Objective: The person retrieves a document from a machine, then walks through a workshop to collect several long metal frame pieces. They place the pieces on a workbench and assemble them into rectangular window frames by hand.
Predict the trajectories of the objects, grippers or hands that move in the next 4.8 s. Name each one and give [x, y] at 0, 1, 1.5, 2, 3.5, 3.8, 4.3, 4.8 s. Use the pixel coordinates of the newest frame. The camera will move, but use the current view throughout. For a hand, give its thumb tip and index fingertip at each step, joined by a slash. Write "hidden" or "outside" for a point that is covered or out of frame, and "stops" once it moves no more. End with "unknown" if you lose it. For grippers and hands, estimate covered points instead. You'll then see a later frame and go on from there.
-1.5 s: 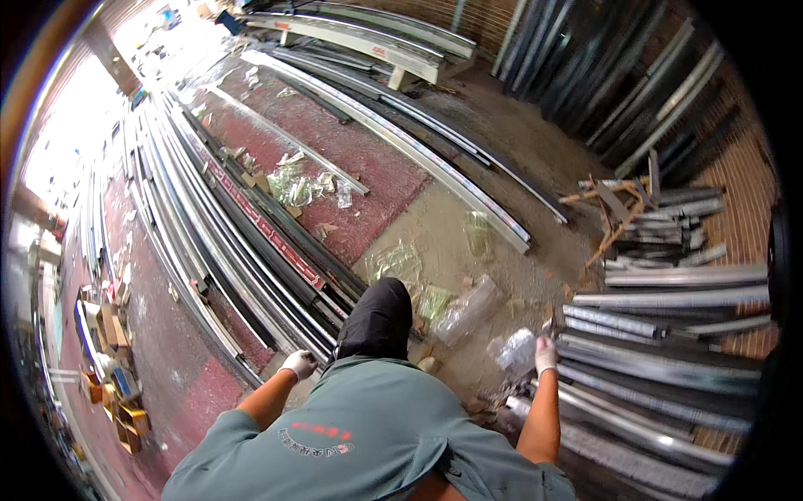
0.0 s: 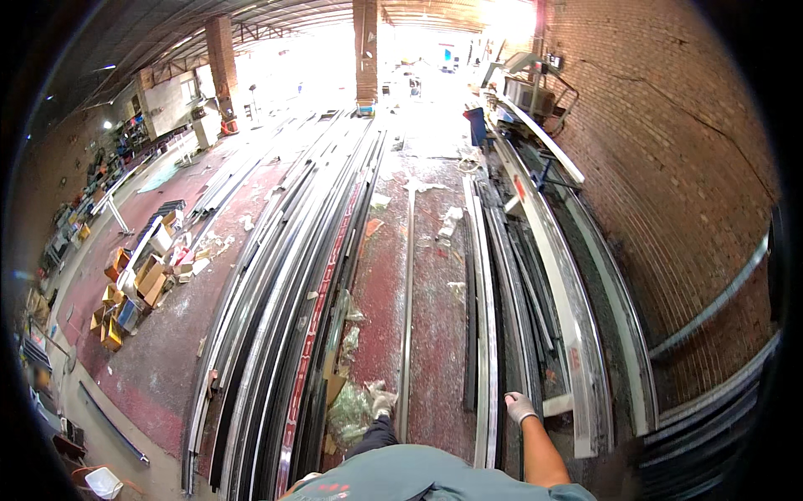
left hand: [331, 471]/[327, 476] [379, 271]/[375, 275] [373, 190]/[368, 194] [391, 162]/[388, 167] [410, 120]/[409, 123] [410, 112]/[408, 115] [437, 94]/[437, 96] [471, 78]/[474, 78]
right hand: [507, 397]/[507, 395] [480, 230]/[482, 238] [477, 234]/[482, 238] [472, 178]/[472, 182] [460, 108]/[461, 110] [459, 103]/[460, 105] [474, 82]/[476, 82] [486, 65]/[487, 63]

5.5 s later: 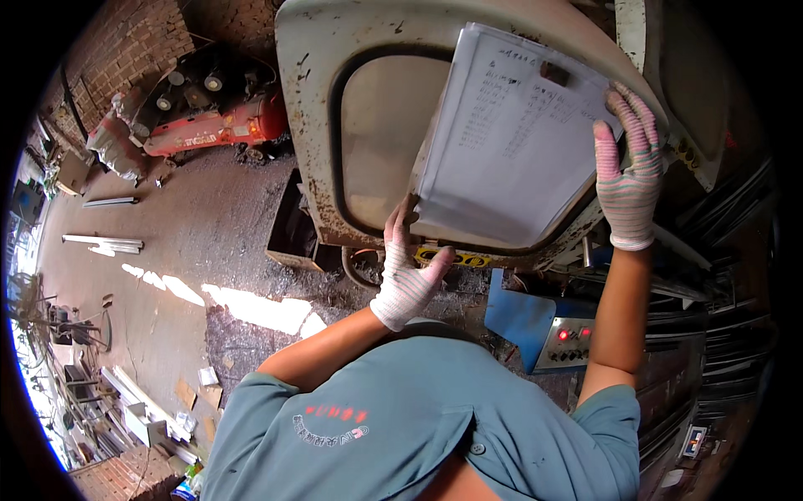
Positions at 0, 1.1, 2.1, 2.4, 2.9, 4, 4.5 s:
handwritten white paper sheets: [517, 138] [522, 151] [544, 202] [531, 206] [562, 319] [593, 459] [617, 456]
left hand: [449, 252]/[409, 197] [471, 190]/[473, 161] [472, 213]/[495, 184] [466, 214]/[486, 181] [524, 344]/[528, 330] [599, 444]/[594, 444] [626, 448]/[620, 446]
right hand: [601, 123]/[608, 94] [562, 91]/[555, 53] [556, 96]/[548, 57] [552, 100]/[552, 46] [587, 373]/[610, 337] [587, 484]/[583, 477] [603, 471]/[598, 469]

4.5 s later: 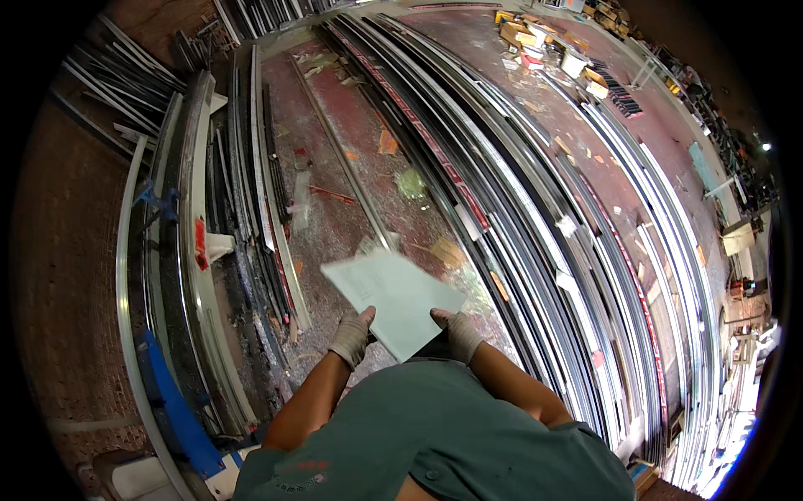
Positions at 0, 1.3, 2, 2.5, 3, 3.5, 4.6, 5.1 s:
handwritten white paper sheets: [395, 298] [389, 37] [311, 6] [260, 32] [218, 67] [308, 85] [419, 193] [487, 289]
left hand: [371, 307]/[375, 311] [290, 97]/[293, 104] [266, 110]/[266, 118] [250, 41]/[251, 49] [235, 51]/[233, 58] [312, 71]/[316, 78] [422, 181]/[429, 182] [496, 250]/[504, 251]
right hand: [431, 312]/[429, 313] [395, 42]/[397, 47] [320, 7]/[320, 10] [274, 20]/[276, 23] [232, 57]/[233, 61] [243, 113]/[242, 118] [254, 234]/[254, 237] [272, 326]/[273, 324]

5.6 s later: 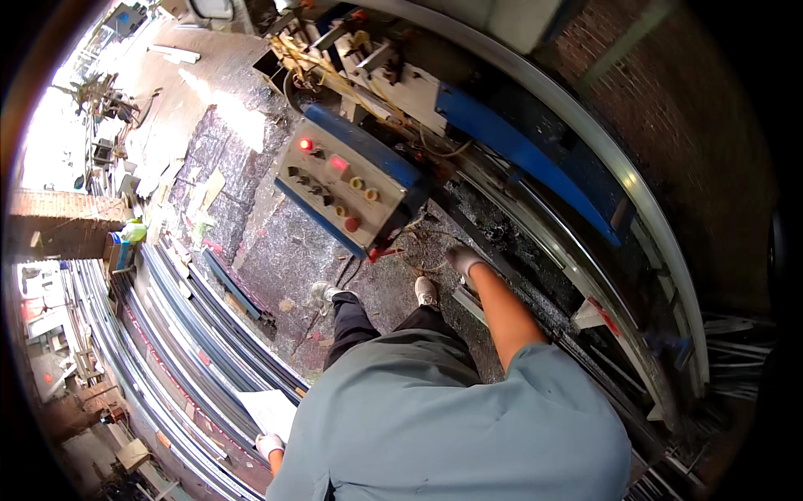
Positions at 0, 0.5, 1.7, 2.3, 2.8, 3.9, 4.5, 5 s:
handwritten white paper sheets: [270, 412] [225, 333] [152, 246] [181, 152] [218, 89] [194, 114] [198, 124] [205, 123]
left hand: [264, 432]/[263, 430] [213, 355]/[214, 355] [144, 253]/[147, 252] [159, 155]/[160, 154] [200, 80]/[203, 80] [173, 109]/[174, 109] [175, 117]/[177, 118] [183, 112]/[185, 114]
right hand: [449, 254]/[454, 255] [396, 280]/[401, 281] [240, 160]/[254, 155] [383, 125]/[398, 129] [406, 141]/[411, 145] [433, 167]/[435, 172] [431, 196]/[435, 194] [435, 191]/[439, 190]

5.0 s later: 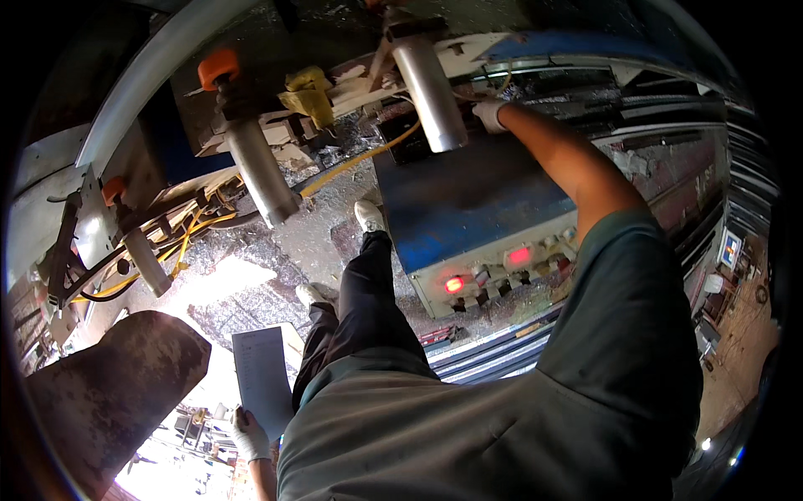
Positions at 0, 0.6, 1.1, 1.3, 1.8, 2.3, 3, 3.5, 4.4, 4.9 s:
handwritten white paper sheets: [262, 378] [253, 354] [311, 397] [391, 466] [511, 469] [558, 479] [606, 480] [612, 484] [652, 381] [676, 377]
dark pen: hidden [541, 153] [525, 412] [507, 461] [517, 480] [544, 493] [600, 499] outside [560, 435] [644, 395]
left hand: [245, 411]/[244, 405] [232, 381]/[235, 375] [263, 414]/[261, 397] [314, 468]/[318, 456] [465, 470]/[472, 462] [547, 483]/[550, 475] [613, 476]/[614, 469] [620, 478]/[622, 473] [665, 379]/[664, 365] [687, 379]/[686, 367]
right hand: [493, 124]/[489, 117] [580, 167]/[567, 156] [502, 407]/[512, 402] [496, 456]/[506, 443] [517, 480]/[522, 467] [553, 489]/[564, 484] [609, 488]/[614, 493] [617, 491]/[621, 496] [573, 428]/[569, 423] [653, 392]/[653, 383]

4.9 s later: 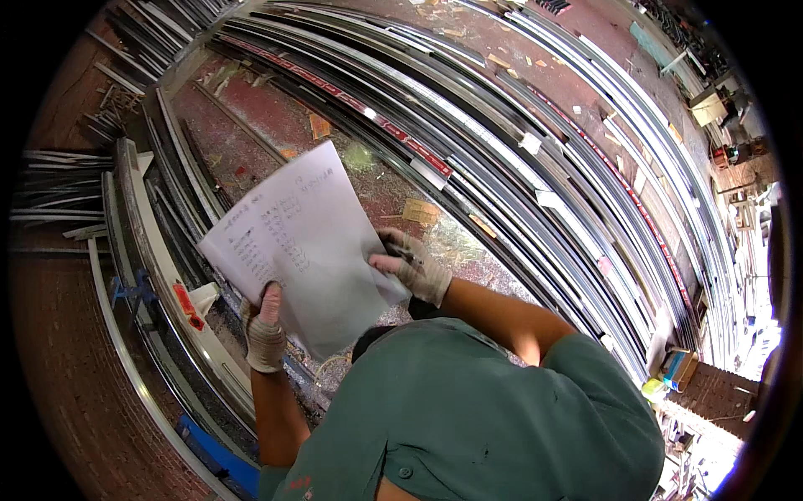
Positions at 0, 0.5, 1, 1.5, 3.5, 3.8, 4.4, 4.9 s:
handwritten white paper sheets: [307, 248] [311, 151] [265, 154] [259, 189] [296, 11] outside outside outside
dark pen: [401, 252] [387, 179] hidden hidden hidden hidden hidden hidden
left hand: [274, 284]/[276, 271] [283, 184]/[284, 189] [248, 162]/[246, 171] [246, 194]/[246, 202] [286, 14]/[282, 18] outside outside outside
right hand: [376, 259]/[371, 238] [373, 176]/[373, 162] [448, 190]/[451, 186] [437, 104]/[437, 102] outside outside outside outside

